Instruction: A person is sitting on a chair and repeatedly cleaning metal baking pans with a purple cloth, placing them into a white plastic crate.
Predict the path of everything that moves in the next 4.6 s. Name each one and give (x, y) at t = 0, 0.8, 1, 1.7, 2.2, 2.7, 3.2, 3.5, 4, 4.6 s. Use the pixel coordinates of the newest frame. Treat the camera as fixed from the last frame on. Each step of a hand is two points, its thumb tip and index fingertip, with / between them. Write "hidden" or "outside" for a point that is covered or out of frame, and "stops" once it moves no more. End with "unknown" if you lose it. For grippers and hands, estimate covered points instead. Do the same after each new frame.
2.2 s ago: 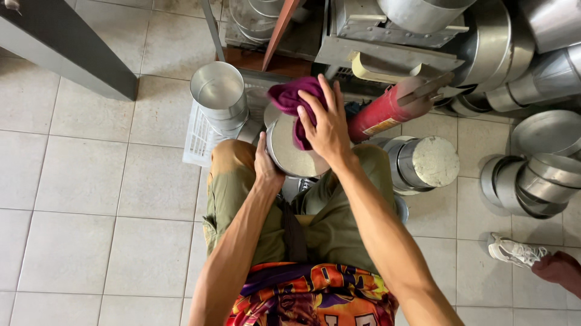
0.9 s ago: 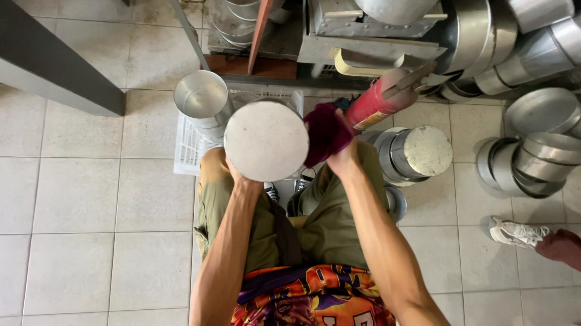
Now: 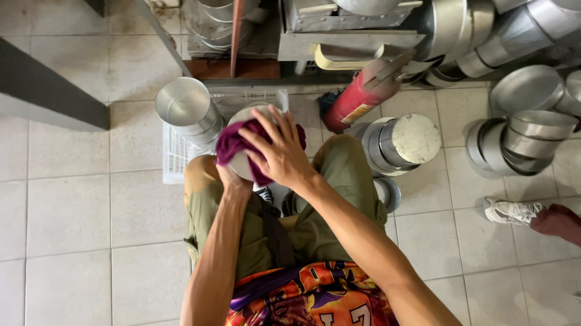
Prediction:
purple cloth: (243, 147) (432, 171) (473, 210) (381, 207) (377, 203) (384, 204) (392, 213) (388, 213) (381, 209) (394, 164)
round metal baking pan: (254, 143) (371, 121) (451, 166) (383, 204) (381, 203) (387, 201) (388, 203) (387, 204) (383, 202) (373, 185)
left hand: (224, 141)/(237, 129) (326, 59)/(333, 67) (405, 120)/(403, 120) (412, 210)/(404, 207) (413, 213)/(406, 209) (410, 213)/(403, 207) (401, 210)/(398, 205) (404, 210)/(401, 204) (405, 212)/(401, 206) (436, 172)/(440, 162)
right hand: (245, 150)/(238, 131) (424, 163)/(423, 152) (463, 195)/(468, 193) (375, 208)/(377, 203) (371, 209)/(373, 205) (377, 209)/(387, 205) (388, 212)/(388, 213) (388, 219)/(385, 212) (379, 216)/(382, 212) (376, 170)/(384, 165)

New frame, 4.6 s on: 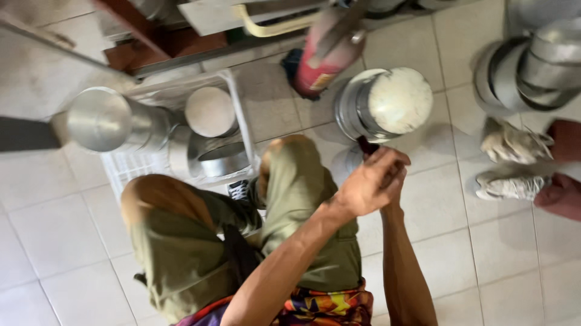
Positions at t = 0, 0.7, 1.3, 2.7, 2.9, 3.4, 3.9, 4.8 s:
purple cloth: (367, 147) (191, 126) (175, 126) (247, 163) (226, 190) (230, 190) (214, 218) (194, 222)
round metal baking pan: (352, 163) (377, 168) stops
round metal baking pan: (100, 120) (102, 118) (119, 119) (226, 198) (225, 197) (232, 191) (225, 191) (200, 179)
left hand: (404, 176)/(409, 162) (118, 133)/(143, 148) (130, 141)/(146, 150) (181, 186)/(189, 160) (187, 184)/(190, 158) (184, 184)/(192, 157) (182, 191)/(188, 160) (150, 192)/(152, 158)
right hand: (345, 160)/(356, 148) (187, 111)/(207, 100) (195, 102)/(188, 108) (260, 175)/(265, 164) (236, 218)/(217, 179) (220, 212)/(209, 194) (207, 214)/(204, 204) (183, 240)/(188, 204)

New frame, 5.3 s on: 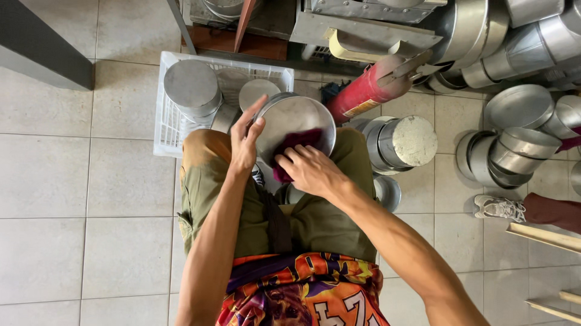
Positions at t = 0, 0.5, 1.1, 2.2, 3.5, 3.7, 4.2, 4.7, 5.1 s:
purple cloth: (293, 150) (281, 143) hidden (286, 125) (336, 82) (299, 91) (274, 110) (287, 144) (275, 127)
round metal baking pan: (295, 129) (296, 119) (330, 77) (278, 67) (272, 112) (277, 117) (289, 122) (296, 127) (300, 142)
left hand: (263, 118)/(265, 95) (275, 124)/(261, 95) (330, 109)/(338, 61) (302, 100)/(310, 50) (230, 105)/(234, 87) (240, 107)/(242, 87) (256, 111)/(256, 91) (267, 118)/(268, 96) (264, 147)/(250, 113)
right hand: (291, 171)/(279, 160) (277, 166)/(265, 137) (238, 161)/(253, 166) (196, 170)/(217, 159) (375, 65)/(360, 57) (323, 76)/(335, 53) (275, 123)/(271, 97) (284, 155)/(287, 147) (280, 123)/(288, 111)

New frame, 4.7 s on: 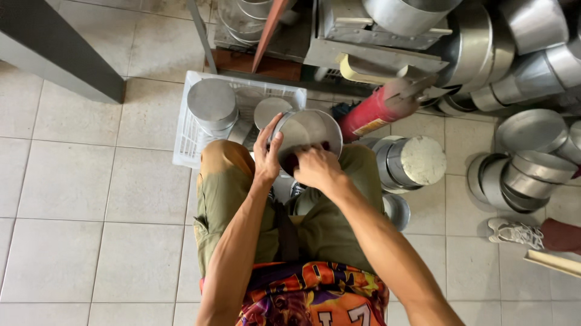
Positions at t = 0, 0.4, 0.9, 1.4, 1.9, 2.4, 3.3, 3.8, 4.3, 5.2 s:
purple cloth: (298, 158) (287, 141) (290, 174) (283, 160) (289, 179) (294, 181) (291, 182) (304, 133) (288, 183) (342, 129)
round metal baking pan: (307, 142) (309, 155) (307, 162) (307, 164) (297, 165) (301, 161) (301, 156) (298, 158) (290, 151) (280, 148)
left hand: (280, 133)/(282, 113) (276, 158)/(265, 128) (278, 168)/(270, 134) (272, 163)/(267, 135) (276, 161)/(263, 137) (282, 159)/(257, 131) (285, 159)/(261, 137) (276, 152)/(260, 138) (253, 149)/(249, 143) (249, 148)/(254, 162)
right hand: (294, 169)/(298, 162) (292, 137)/(300, 127) (299, 172)/(303, 167) (277, 164)/(274, 148) (290, 184)/(284, 172) (298, 192)/(290, 177) (280, 185)/(281, 172) (303, 153)/(300, 148) (283, 195)/(289, 183) (338, 117)/(336, 105)

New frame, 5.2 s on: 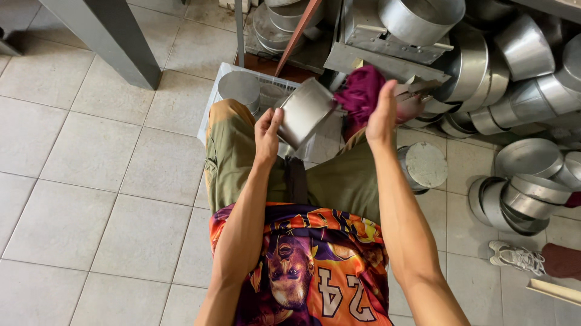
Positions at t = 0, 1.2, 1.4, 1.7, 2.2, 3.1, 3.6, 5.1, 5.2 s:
purple cloth: (361, 96) (310, 107) (316, 118) (306, 121) (331, 118) (336, 104) (338, 107) (317, 114) (302, 114)
round metal baking pan: (305, 112) (305, 114) (315, 127) (299, 104) (300, 113) (302, 119) (318, 136) (300, 133) (304, 138)
left hand: (278, 109)/(281, 124) (296, 121)/(301, 109) (300, 125)/(309, 119) (278, 119)/(286, 108) (274, 128)/(276, 118) (270, 121)/(280, 120) (282, 117)/(293, 123) (264, 116)/(275, 132) (271, 118)/(281, 134)
right hand: (360, 80)/(358, 78) (305, 121)/(299, 101) (311, 84)/(316, 85) (303, 140)/(290, 122) (348, 111)/(351, 106) (342, 91)/(343, 81) (339, 104)/(329, 96) (322, 106)/(315, 96) (297, 119)/(292, 111)

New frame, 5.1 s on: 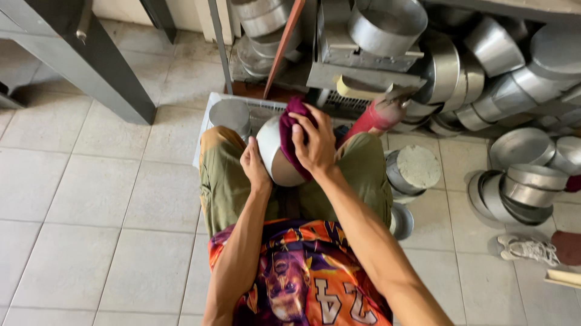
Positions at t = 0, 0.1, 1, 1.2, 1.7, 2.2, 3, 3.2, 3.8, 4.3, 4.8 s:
purple cloth: (294, 131) (281, 133) (274, 133) (284, 128) (310, 145) (294, 150) (296, 160) (296, 154) (379, 133) (443, 224) (396, 237)
round metal baking pan: (285, 151) (289, 155) (279, 139) (274, 141) (275, 139) (295, 130) (302, 141) (300, 143) (345, 115) (447, 191) (406, 217)
left hand: (250, 139)/(262, 152) (257, 140)/(267, 154) (248, 137)/(259, 143) (243, 135)/(255, 142) (245, 142)/(257, 135) (268, 134)/(256, 118) (272, 138)/(272, 122) (270, 138)/(267, 120) (318, 113)/(311, 93) (446, 167)/(434, 158) (422, 202)/(421, 196)
right hand: (298, 124)/(291, 115) (276, 139)/(271, 131) (257, 150)/(254, 126) (282, 119)/(282, 101) (312, 120)/(298, 124) (277, 167)/(280, 157) (288, 146)/(278, 134) (296, 139)/(288, 130) (367, 145)/(372, 110) (435, 233)/(443, 219) (393, 240)/(398, 234)

